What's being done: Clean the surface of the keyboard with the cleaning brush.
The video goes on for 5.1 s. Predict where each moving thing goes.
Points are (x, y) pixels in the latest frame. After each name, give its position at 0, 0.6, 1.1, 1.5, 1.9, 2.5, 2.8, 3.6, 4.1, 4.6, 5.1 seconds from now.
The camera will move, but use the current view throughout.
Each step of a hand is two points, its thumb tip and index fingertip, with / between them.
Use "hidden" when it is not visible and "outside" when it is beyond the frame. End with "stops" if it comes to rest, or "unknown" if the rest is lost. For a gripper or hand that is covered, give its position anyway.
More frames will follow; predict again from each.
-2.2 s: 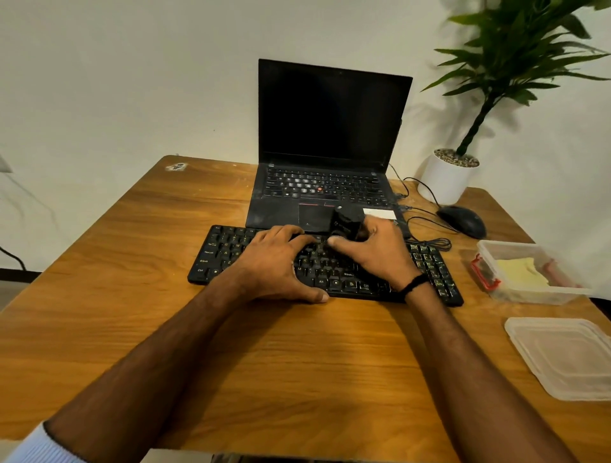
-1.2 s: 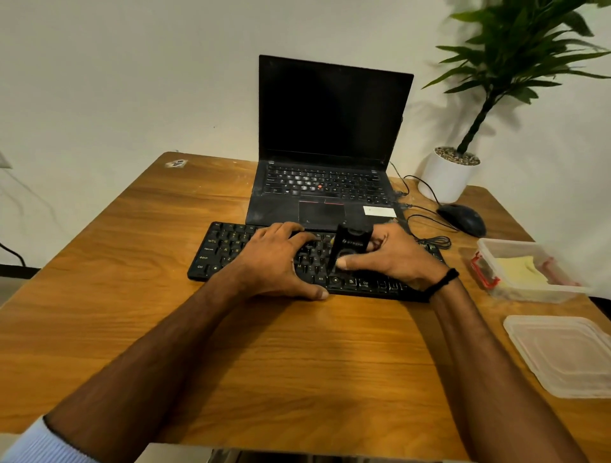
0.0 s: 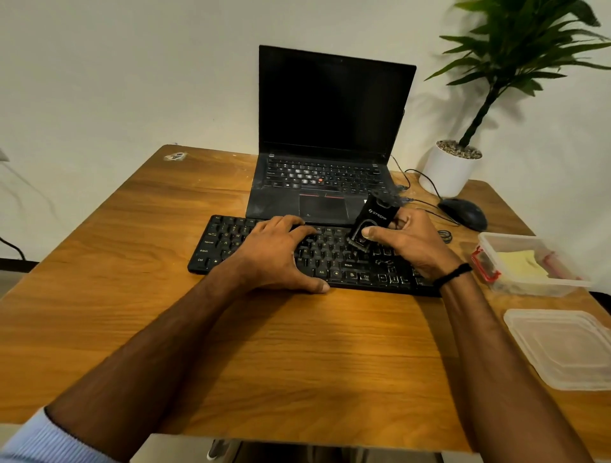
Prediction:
black cleaning brush: (372, 221) (375, 215) (374, 217) (366, 227) (368, 223) (365, 223) (372, 211) (341, 231) (344, 218) (353, 233) (374, 239)
right hand: (364, 233)/(369, 217) (367, 237)/(372, 215) (365, 238)/(373, 214) (361, 250)/(362, 228) (360, 242)/(366, 224) (356, 234)/(361, 215) (362, 227)/(371, 208) (334, 246)/(337, 227) (333, 229)/(334, 209) (346, 256)/(344, 233) (368, 265)/(365, 246)

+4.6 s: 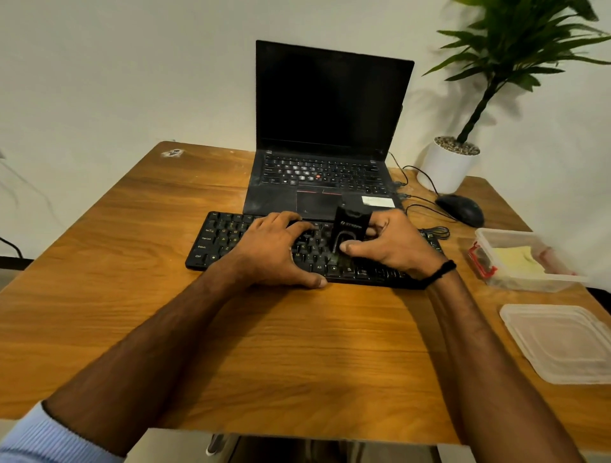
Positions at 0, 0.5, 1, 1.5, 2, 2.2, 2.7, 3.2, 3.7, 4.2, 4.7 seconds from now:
black cleaning brush: (349, 229) (370, 235) (380, 227) (364, 222) (326, 222) (317, 224) (330, 207) (396, 199) (364, 201) (410, 199) (392, 198)
left hand: (325, 282)/(313, 221) (325, 282)/(313, 222) (322, 281)/(313, 222) (322, 281)/(314, 223) (324, 284)/(306, 196) (325, 284)/(299, 188) (325, 283)/(298, 186) (354, 286)/(318, 199) (372, 283)/(322, 193) (359, 277)/(320, 221) (359, 280)/(323, 219)
right hand: (343, 251)/(341, 229) (365, 261)/(362, 242) (373, 250)/(373, 231) (356, 243)/(360, 221) (326, 236)/(324, 216) (316, 240)/(313, 221) (327, 223)/(330, 201) (380, 206)/(391, 202) (349, 213)/(357, 206) (393, 206)/(402, 204) (378, 209)/(387, 205)

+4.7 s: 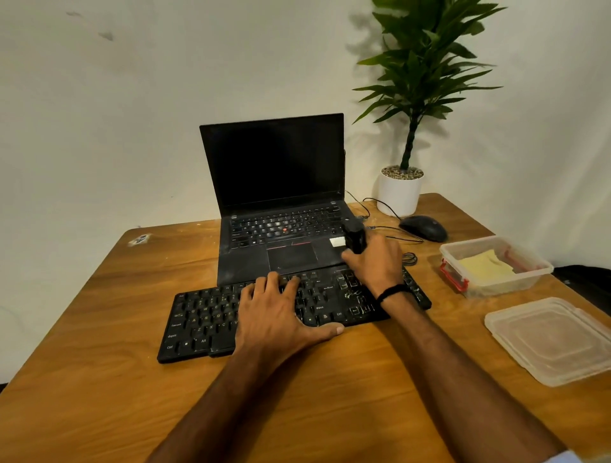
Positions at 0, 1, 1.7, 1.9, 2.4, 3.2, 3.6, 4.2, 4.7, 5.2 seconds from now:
black cleaning brush: (354, 237) (355, 236) (355, 237) (331, 248) (357, 235) (331, 267) (334, 254) (345, 274) (356, 270) (356, 279)
right hand: (344, 251)/(351, 245) (347, 250)/(355, 243) (346, 251)/(355, 247) (321, 263)/(329, 254) (349, 249)/(358, 243) (333, 283)/(327, 263) (330, 271)/(330, 251) (347, 292)/(339, 272) (356, 288)/(352, 270) (356, 292)/(353, 272)

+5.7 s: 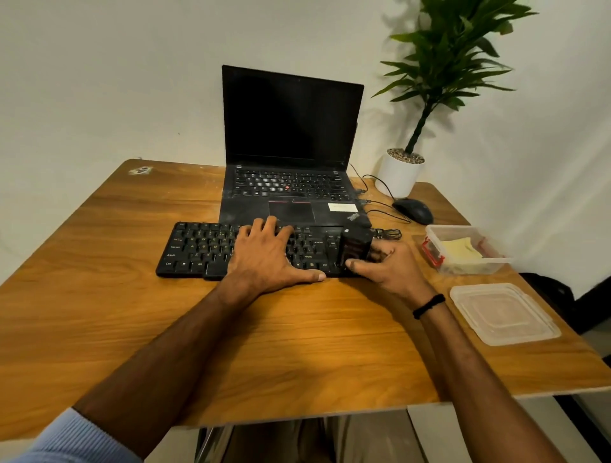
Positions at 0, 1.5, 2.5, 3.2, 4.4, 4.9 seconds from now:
black cleaning brush: (354, 248) (345, 246) (336, 245) (361, 248) (353, 218) (354, 214)
left hand: (325, 275)/(289, 227) (324, 275)/(289, 227) (324, 274)/(288, 227) (324, 275)/(289, 228) (352, 270)/(302, 232) (352, 270)/(302, 231)
right hand: (352, 259)/(353, 246) (341, 259)/(342, 246) (336, 252)/(338, 241) (356, 260)/(358, 248) (342, 225)/(350, 215) (341, 220)/(352, 216)

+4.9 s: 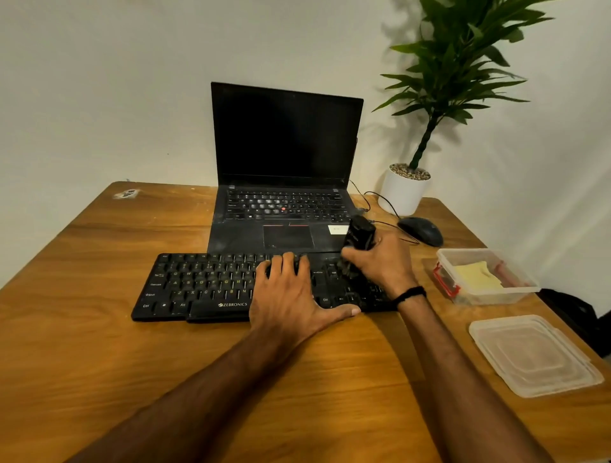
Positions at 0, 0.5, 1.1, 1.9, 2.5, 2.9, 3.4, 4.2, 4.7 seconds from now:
black cleaning brush: (357, 241) (345, 243) (345, 246) (345, 228) (330, 239) (377, 225) (379, 229) (371, 227) (358, 230)
black external keyboard: (288, 284) (288, 284) (288, 284) (288, 284) (288, 284) (279, 284) (260, 290) (252, 289) (253, 288)
right hand: (343, 248)/(354, 243) (330, 252)/(341, 248) (331, 257)/(342, 252) (328, 240)/(338, 237) (322, 247)/(332, 240) (363, 227)/(371, 225) (367, 231)/(372, 230) (357, 236)/(365, 236) (344, 240)/(353, 239)

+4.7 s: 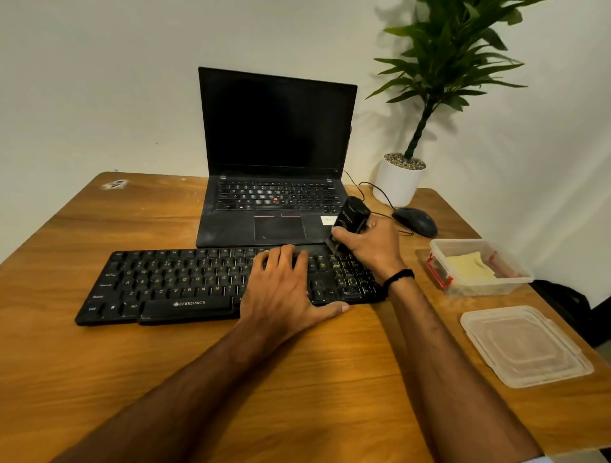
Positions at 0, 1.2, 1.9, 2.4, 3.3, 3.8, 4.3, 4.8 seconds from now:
black cleaning brush: (349, 221) (350, 216) (346, 217) (378, 219) (370, 221) (363, 220) (350, 224) (355, 221)
right hand: (336, 230)/(345, 229) (336, 223)/(344, 224) (333, 225)/(341, 221) (366, 222)/(376, 215) (353, 226)/(366, 222) (347, 230)/(358, 225) (336, 235)/(346, 230) (341, 232)/(352, 224)

